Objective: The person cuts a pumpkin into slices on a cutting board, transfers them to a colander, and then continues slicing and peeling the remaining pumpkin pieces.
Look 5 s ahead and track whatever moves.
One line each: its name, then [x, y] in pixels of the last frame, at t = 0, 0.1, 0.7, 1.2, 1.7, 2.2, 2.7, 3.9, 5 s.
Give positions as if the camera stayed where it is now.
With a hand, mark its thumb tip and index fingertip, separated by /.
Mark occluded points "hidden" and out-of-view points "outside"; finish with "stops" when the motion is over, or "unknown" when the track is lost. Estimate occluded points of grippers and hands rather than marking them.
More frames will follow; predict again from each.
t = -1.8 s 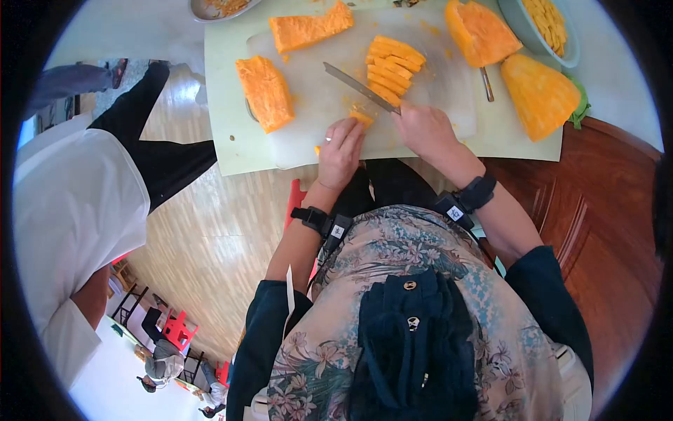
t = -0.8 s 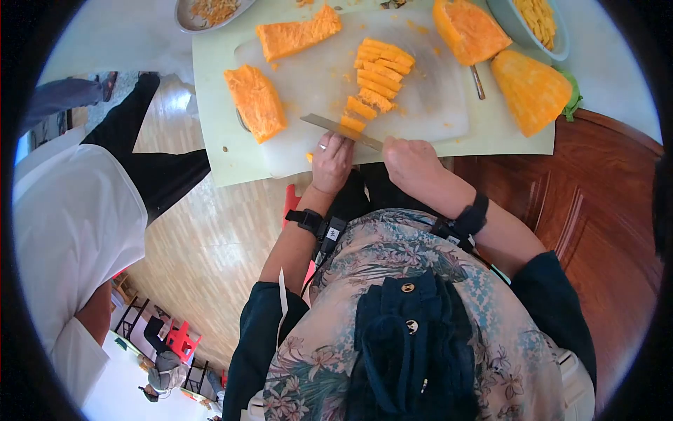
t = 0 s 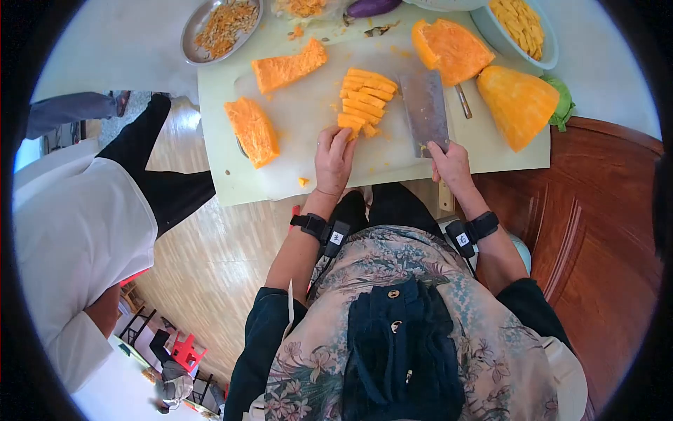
cleaver with wooden handle: [426, 121] [426, 117] [406, 95] [398, 87] [404, 76] outside outside [529, 45] [475, 19]
pale green plastic colander: [444, 3] [444, 3] [444, 3] [444, 3] [444, 3] [444, 3] [444, 3] outside outside
dark purple eggplant: [372, 7] [372, 7] [372, 7] [372, 7] [372, 7] [372, 7] [372, 7] hidden outside
bunch of pumpkin slices: [365, 100] [366, 99] [364, 90] [369, 86] [380, 82] outside outside outside outside
left hand: [354, 142]/[348, 129] [358, 135]/[353, 121] [380, 89]/[353, 62] [389, 89]/[373, 67] [392, 72]/[378, 60] outside outside outside outside/[318, 1]
right hand: [430, 144]/[432, 158] [428, 139]/[432, 152] [414, 119]/[418, 129] [404, 113]/[410, 122] [407, 109]/[412, 118] outside/[469, 7] outside [528, 66]/[524, 70] [475, 41]/[473, 42]

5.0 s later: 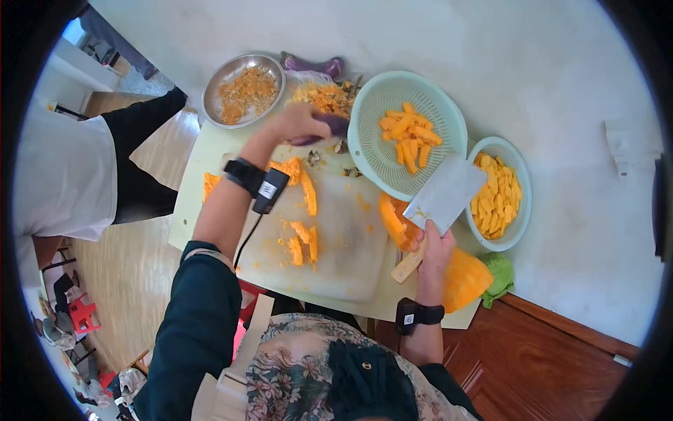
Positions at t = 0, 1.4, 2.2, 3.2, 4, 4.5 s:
cleaver with wooden handle: [442, 199] [375, 267] [368, 268] [361, 261] [354, 261] [352, 264]
dark purple eggplant: [322, 127] [337, 98] stops
long peeled pumpkin piece: [286, 169] [286, 169] [286, 169] [286, 169] [271, 171] [270, 181]
handful of pumpkin sticks: [304, 241] [315, 245] [321, 198] [386, 126] stops
left hand: [326, 131]/[318, 126] [300, 248]/[311, 243] [320, 212]/[330, 208] [311, 199]/[307, 182] [258, 172]/[257, 149] [260, 191]/[259, 169]
right hand: [429, 220]/[427, 220] [368, 296]/[366, 297] [367, 295]/[369, 295] [365, 289]/[370, 292] [363, 290]/[368, 289] [357, 295]/[360, 278]

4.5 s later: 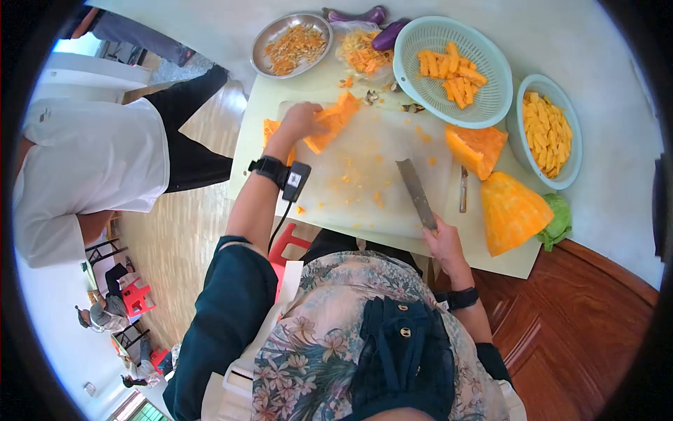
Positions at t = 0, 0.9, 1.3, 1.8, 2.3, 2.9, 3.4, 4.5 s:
cleaver with wooden handle: [419, 198] [383, 177] [381, 173] [362, 150] [369, 163] [372, 173] [368, 155] [364, 182]
long peeled pumpkin piece: [330, 122] [350, 163] [350, 165] [351, 165] [350, 171] [350, 171] [348, 176] [346, 181]
left hand: [321, 132]/[317, 113] [366, 184]/[368, 163] [366, 183]/[368, 161] [366, 182]/[368, 161] [355, 186]/[358, 167] [358, 183]/[364, 167] [357, 186]/[359, 167] [349, 197]/[352, 175]
right hand: [425, 230]/[427, 213] [398, 203]/[408, 207] [400, 204]/[406, 210] [384, 180]/[386, 183] [387, 192]/[395, 199] [392, 208]/[395, 211] [380, 188]/[387, 194] [389, 211]/[392, 216]

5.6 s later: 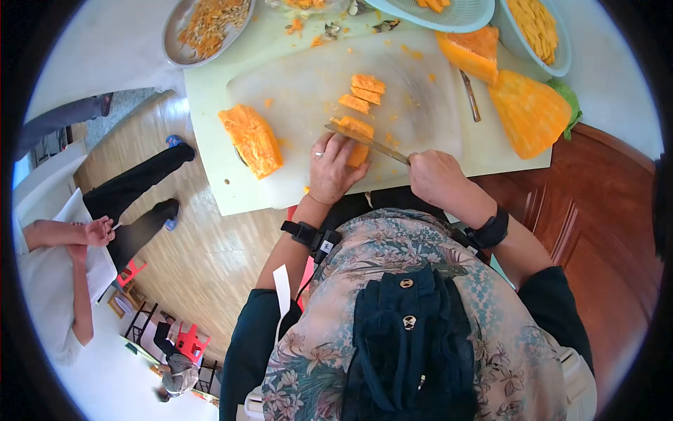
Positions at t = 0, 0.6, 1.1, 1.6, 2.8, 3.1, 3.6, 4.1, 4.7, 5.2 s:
cleaver with wooden handle: [374, 145] [334, 121] [370, 149] [362, 145] [362, 155] [359, 153] [366, 151] [332, 140] [359, 160] [341, 152]
left hand: [364, 163]/[356, 138] [365, 162]/[353, 137] [360, 161]/[351, 144] [358, 159]/[346, 140] [343, 168]/[343, 154] [334, 167]/[340, 154] [334, 167]/[342, 152] [334, 171]/[341, 153] [334, 176]/[338, 160] [335, 177]/[340, 161]
right hand: [414, 169]/[420, 172] [373, 150]/[377, 149] [408, 172]/[412, 174] [404, 174]/[407, 176] [404, 178]/[406, 179] [404, 177]/[407, 179] [412, 174]/[416, 176] [374, 160]/[378, 160] [405, 182]/[409, 183] [383, 174]/[387, 174]

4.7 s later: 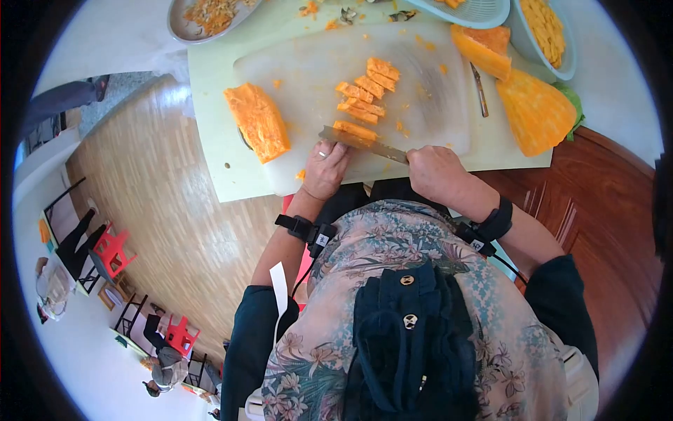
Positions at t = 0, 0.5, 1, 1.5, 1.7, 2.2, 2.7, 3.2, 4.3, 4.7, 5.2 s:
cleaver with wooden handle: [372, 146] [352, 137] [339, 128] [370, 150] [371, 151] [365, 148] [336, 134] [437, 83] [427, 103] [497, 55] [544, 26]
long peeled pumpkin piece: [352, 135] [354, 134] [354, 139] [352, 137] [352, 137] [351, 136] [349, 127] [355, 90] [367, 82] [408, 8] outside
left hand: [343, 163]/[349, 146] [345, 164]/[350, 147] [346, 161]/[353, 139] [342, 162]/[347, 146] [342, 162]/[349, 146] [341, 161]/[347, 147] [341, 159]/[348, 144] [354, 131]/[368, 97] [375, 115]/[389, 66] [425, 35]/outside [382, 2]/outside
right hand: [418, 171]/[422, 173] [396, 162]/[399, 163] [383, 151]/[385, 149] [417, 171]/[418, 172] [417, 174]/[420, 175] [411, 171]/[414, 171] [379, 155]/[381, 155] [441, 117]/[448, 125] [435, 135]/[434, 136] [502, 104]/[495, 105] [530, 57]/[529, 76]

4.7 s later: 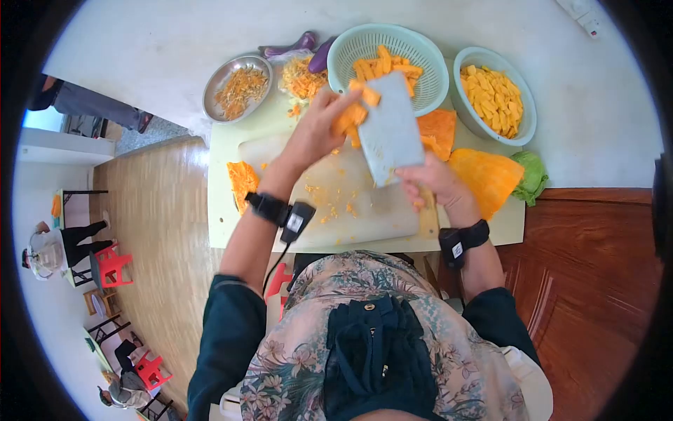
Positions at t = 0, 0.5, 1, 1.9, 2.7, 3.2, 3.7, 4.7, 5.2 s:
cleaver with wooden handle: [392, 135] [440, 94] [443, 170] [414, 185] [340, 192] [288, 248] [364, 169] [407, 183] [418, 196]
long peeled pumpkin piece: [354, 111] [379, 83] stops
left hand: [341, 131]/[360, 90] [329, 108]/[332, 97] [352, 147]/[357, 134] [314, 95]/[307, 74] [230, 236]/[230, 229] [229, 238]/[228, 231] [231, 228]/[231, 222] [317, 163]/[314, 148] [384, 177]/[377, 151]
right hand: [397, 173]/[398, 176] [429, 127]/[432, 145] [436, 203]/[438, 217] [418, 217]/[417, 227] [360, 214]/[369, 221] [316, 254]/[329, 257] [374, 195]/[381, 204] [412, 212]/[412, 219] [423, 225]/[422, 230]

